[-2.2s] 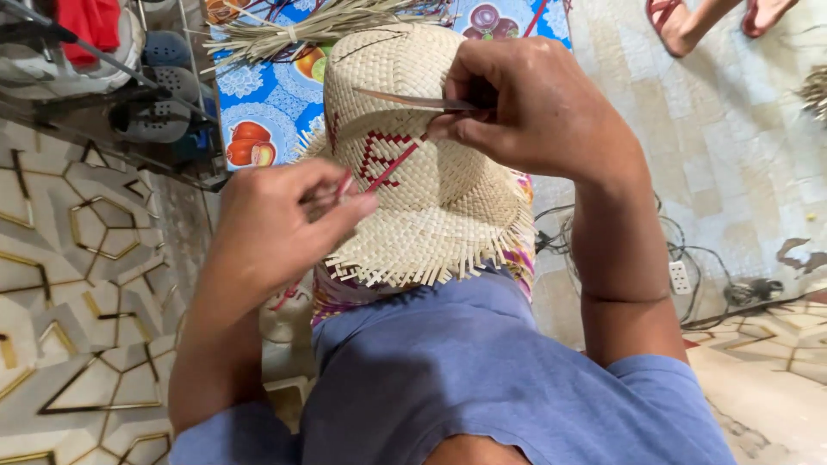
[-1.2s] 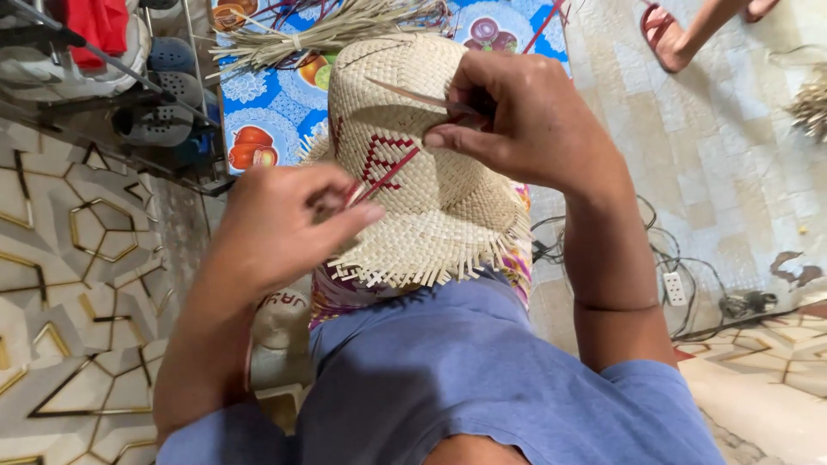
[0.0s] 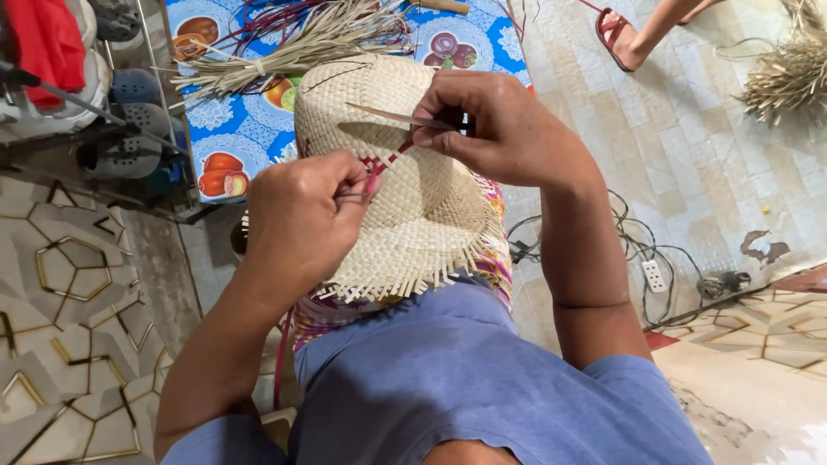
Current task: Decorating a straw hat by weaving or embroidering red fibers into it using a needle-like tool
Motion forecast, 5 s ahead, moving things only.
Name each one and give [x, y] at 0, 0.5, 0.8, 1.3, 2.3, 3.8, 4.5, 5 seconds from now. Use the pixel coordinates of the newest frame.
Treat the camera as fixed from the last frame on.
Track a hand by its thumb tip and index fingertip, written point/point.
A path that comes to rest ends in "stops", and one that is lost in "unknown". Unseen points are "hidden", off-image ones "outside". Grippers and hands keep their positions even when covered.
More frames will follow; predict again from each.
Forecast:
woven straw hat with red letters: [388, 183] [388, 183] [388, 183] [382, 178] [376, 181] [354, 177] stops
small knife: [416, 120] [411, 114] [414, 107] [460, 107] [416, 174] [442, 220] [533, 177] [594, 149]
red fiber strip: [377, 172] [359, 184] [365, 176] [360, 177] [354, 189] [309, 272] [562, 120] [502, 204]
left hand: [357, 180]/[349, 200] [362, 200]/[342, 209] [376, 180]/[350, 199] [359, 185]/[334, 205] [342, 209]/[339, 210] [462, 321]/[423, 341] [412, 244]/[381, 263] [431, 286]/[384, 266]
right hand: [421, 142]/[422, 138] [417, 136]/[419, 139] [415, 124]/[415, 139] [472, 80]/[434, 139] [470, 196]/[414, 158] [450, 240]/[384, 205] [505, 171]/[510, 193] [503, 159]/[527, 171]

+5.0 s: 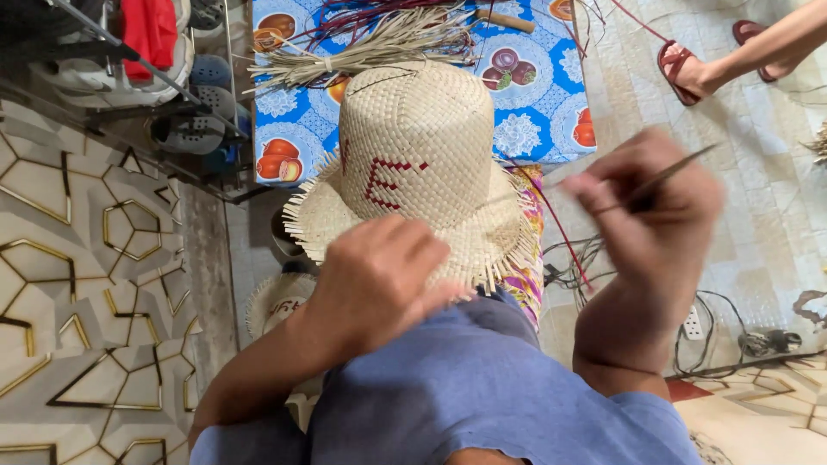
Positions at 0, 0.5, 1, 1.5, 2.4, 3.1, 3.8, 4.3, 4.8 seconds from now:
small knife: [659, 177] [689, 136] [666, 150] [600, 55] [558, 92] [495, 122] [495, 118] [487, 123] [484, 121]
red fiber strip: [556, 220] [560, 168] [692, 89] [673, 100] [669, 127] [429, 183] [387, 212] [430, 165] [418, 189]
thin wire needle: [501, 198] [514, 142] [505, 153] [482, 140] [463, 157] [375, 218] [240, 285] hidden hidden
left hand: [473, 290]/[431, 264] [420, 258]/[441, 257] [434, 211]/[428, 209] [441, 187]/[455, 173] [443, 194]/[393, 197] [363, 234]/[362, 246] [267, 282]/[267, 296] [443, 191]/[405, 188] [395, 193]/[388, 196]
right hand: [565, 176]/[585, 191] [564, 129]/[598, 136] [543, 137]/[580, 153] [516, 98]/[552, 101] [483, 123]/[525, 125] [459, 158]/[515, 143] [492, 146]/[514, 142] [480, 148]/[503, 141] [476, 151]/[505, 140]

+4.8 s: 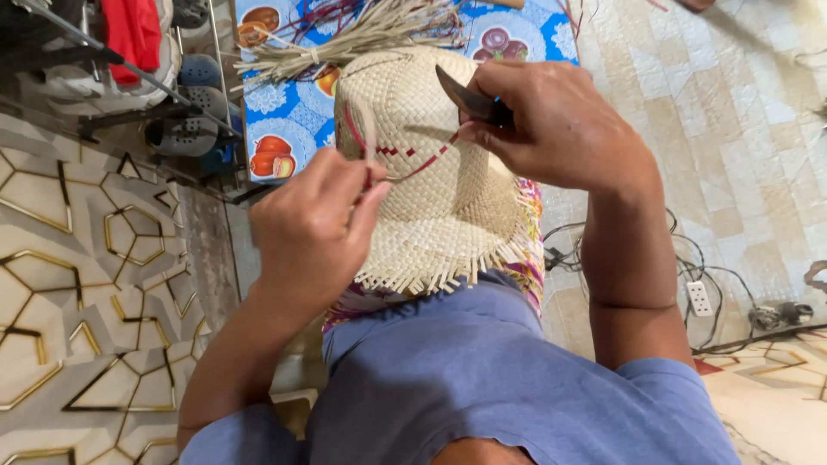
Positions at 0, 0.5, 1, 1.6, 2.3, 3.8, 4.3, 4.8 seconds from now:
small knife: [472, 101] [475, 101] [475, 102] [478, 99] [477, 98] [503, 92] [501, 95] [531, 68]
red fiber strip: [407, 174] [429, 159] [407, 188] [424, 173] [420, 179] [418, 173] [425, 161] [416, 169]
left hand: [383, 180]/[375, 183] [424, 173]/[405, 173] [286, 236]/[274, 238] [411, 190]/[394, 198] [414, 201]/[390, 203] [402, 190]/[382, 201] [432, 172]/[401, 185] [417, 178]/[384, 198]
right hand: [466, 132]/[495, 118] [470, 132]/[491, 127] [478, 131]/[507, 117] [467, 133]/[497, 123] [467, 132]/[501, 119] [475, 125]/[489, 124] [466, 134]/[485, 129] [534, 90]/[504, 100]

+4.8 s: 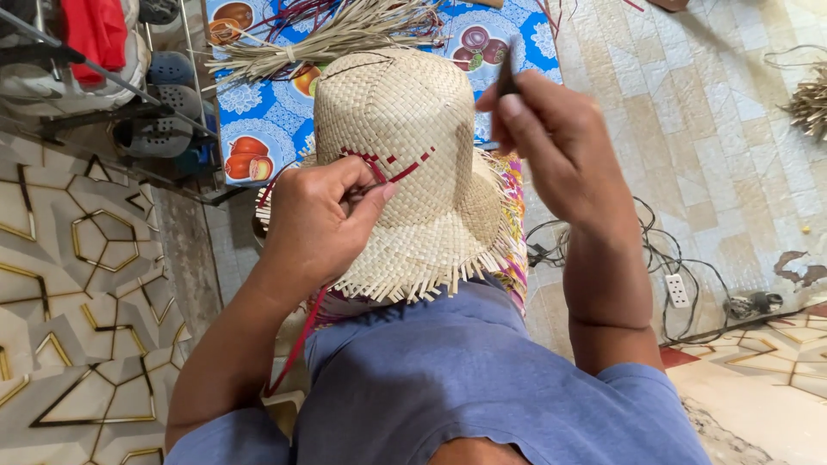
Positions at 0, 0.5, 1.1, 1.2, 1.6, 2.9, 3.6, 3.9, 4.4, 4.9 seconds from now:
woven straw hat with red letters: [398, 174] [398, 174] [396, 177] [395, 177] [388, 180] [363, 169] [363, 169] [363, 169] [363, 169] [383, 171]
small knife: [505, 78] [519, 126] [443, 175] [440, 173] [436, 176] [718, 94] [442, 275] [435, 286] [487, 296] [624, 133]
red fiber strip: [392, 178] [392, 179] [392, 179] [393, 178] [402, 166] [542, 168] [466, 132] [462, 139] [474, 108] [487, 88]
thin wire needle: hidden hidden hidden hidden hidden hidden [407, 243] [402, 257] [429, 252] [470, 152]
left hand: [392, 188]/[358, 209] [391, 189]/[359, 210] [382, 194]/[360, 214] [383, 197]/[361, 212] [399, 182]/[383, 193] [306, 229]/[301, 242] [414, 250]/[391, 248] [407, 262]/[385, 269] [406, 262]/[415, 262] [394, 242]/[390, 248]
right hand: [508, 101]/[479, 109] [534, 156]/[514, 111] [486, 199]/[443, 160] [489, 195]/[442, 157] [488, 197]/[440, 162] [649, 126]/[646, 134] [402, 268]/[389, 227] [405, 272]/[394, 248] [453, 260]/[434, 243] [524, 130]/[545, 137]

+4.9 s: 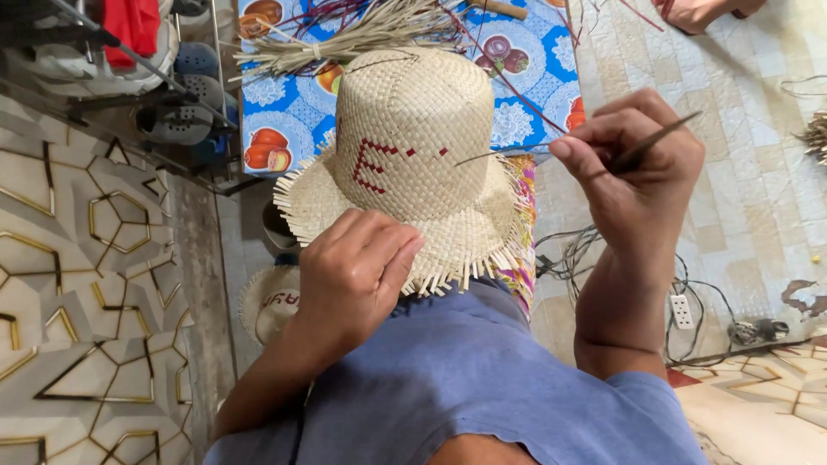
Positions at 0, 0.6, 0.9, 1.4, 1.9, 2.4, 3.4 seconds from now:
small knife: [649, 143] [624, 127] [617, 139] [605, 151] [588, 206] [566, 120] [470, 184]
red fiber strip: [517, 93] [499, 83] [504, 87] [508, 88] [517, 103] [501, 115] [510, 124]
thin wire needle: [495, 154] [480, 145] [476, 160] [470, 173] [469, 181] [455, 172] [419, 205]
left hand: [418, 236]/[413, 241] [413, 240]/[410, 239] [412, 238]/[409, 239] [413, 239]/[411, 238] [411, 223]/[415, 209] [394, 215]/[417, 202] [418, 217]/[391, 229]
right hand: [550, 136]/[569, 143] [528, 126]/[546, 135] [521, 142]/[540, 149] [510, 155]/[533, 162] [505, 173]/[533, 193] [486, 145]/[517, 154] [437, 180]/[460, 177]

